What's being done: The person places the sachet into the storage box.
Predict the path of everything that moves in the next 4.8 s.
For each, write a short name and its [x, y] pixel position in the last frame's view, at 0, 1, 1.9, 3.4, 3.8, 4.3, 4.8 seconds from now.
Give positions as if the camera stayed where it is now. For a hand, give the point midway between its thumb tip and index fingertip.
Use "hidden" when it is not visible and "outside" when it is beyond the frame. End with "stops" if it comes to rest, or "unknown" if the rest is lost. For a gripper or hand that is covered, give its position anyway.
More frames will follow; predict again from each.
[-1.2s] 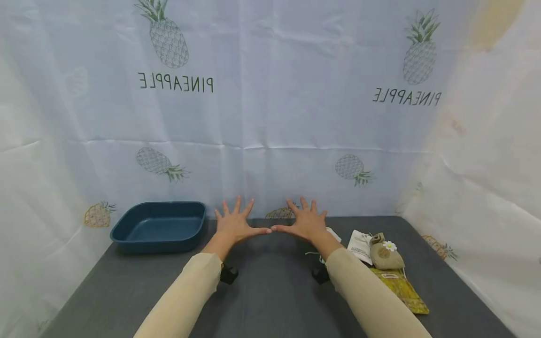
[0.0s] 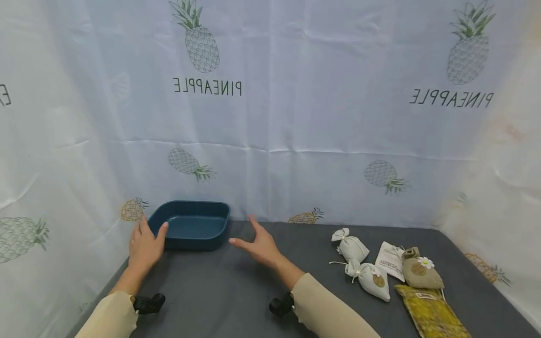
dark blue storage box: [188, 225] [202, 229] [248, 234] [287, 233] stops
white sachet with flower and round tag: [373, 281] [373, 281] [373, 281] [373, 281] [373, 281] [373, 281] [361, 277]
left hand: [150, 220] [166, 231] [216, 234] [258, 232] [258, 233] unknown
right hand: [239, 228] [232, 232] [280, 236] [333, 247] [370, 256] [362, 263] [352, 271]

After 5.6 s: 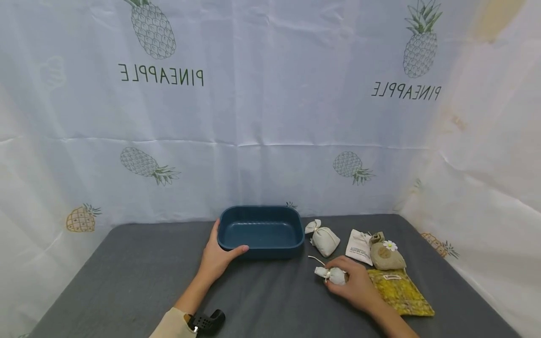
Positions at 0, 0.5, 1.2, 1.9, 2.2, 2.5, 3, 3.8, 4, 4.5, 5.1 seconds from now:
white sachet with flower and round tag: [336, 276] [342, 267] [312, 210] [280, 204] [271, 213] [267, 223] [266, 224] [277, 227] stops
right hand: [325, 280] [333, 269] [306, 212] [276, 208] [268, 218] [266, 229] [263, 233] [276, 213] [286, 210] [308, 210] [315, 227]

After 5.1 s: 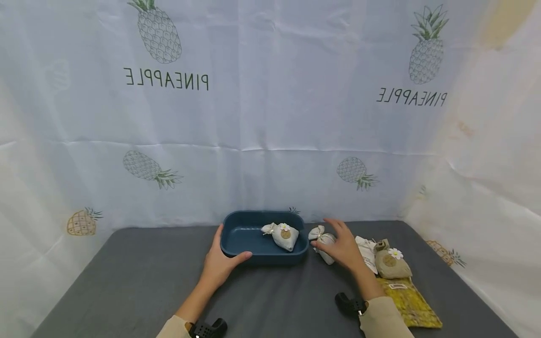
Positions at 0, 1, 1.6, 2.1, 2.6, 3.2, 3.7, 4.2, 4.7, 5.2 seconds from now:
plain white tied sachet: [326, 245] [326, 242] [330, 234] [325, 224] [295, 220] [275, 236] [272, 243] [274, 246] [274, 244] [283, 244]
right hand: [318, 232] [319, 243] [322, 233] [315, 223] [284, 221] [266, 241] [265, 243] [267, 248] [269, 246] [305, 250]

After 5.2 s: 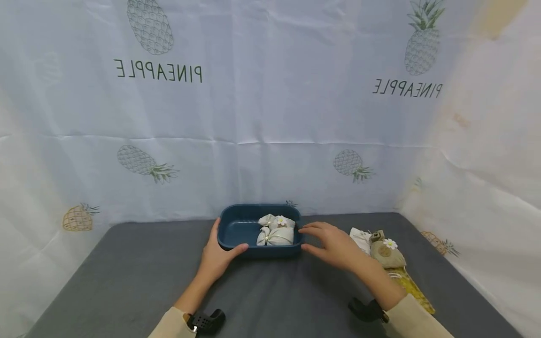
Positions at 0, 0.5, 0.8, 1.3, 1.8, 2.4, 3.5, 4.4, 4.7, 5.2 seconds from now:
yellow patterned sachet packet: [412, 289] [412, 289] [412, 289] [412, 289] [391, 291] [390, 290] [372, 276] [294, 227] [275, 218] [253, 216]
right hand: [301, 243] [352, 252] [380, 260] [392, 274] [385, 284] [383, 286] [366, 272] [292, 225] [273, 216] [250, 215]

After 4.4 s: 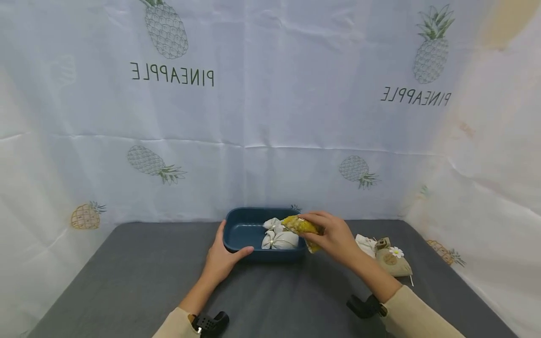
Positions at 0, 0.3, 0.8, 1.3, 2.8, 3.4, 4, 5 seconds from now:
yellow patterned sachet packet: [303, 229] [283, 220] [261, 218] [248, 224] [252, 235] stops
right hand: [299, 229] [280, 219] [257, 218] [243, 223] [259, 230] [312, 227] [345, 231] [358, 246]

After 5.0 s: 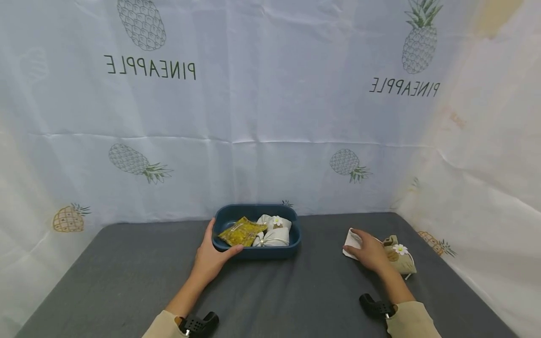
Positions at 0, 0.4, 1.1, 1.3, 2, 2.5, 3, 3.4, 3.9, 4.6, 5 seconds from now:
flat white pouch with printed text: [353, 244] [352, 247] [340, 248] [335, 245] [298, 218] [261, 213] [239, 218] [234, 231] [233, 236] [235, 234] [240, 233]
right hand: [349, 241] [349, 243] [335, 241] [331, 238] [292, 212] [253, 208] [230, 215] [225, 227] [223, 237] [227, 233] [246, 216]

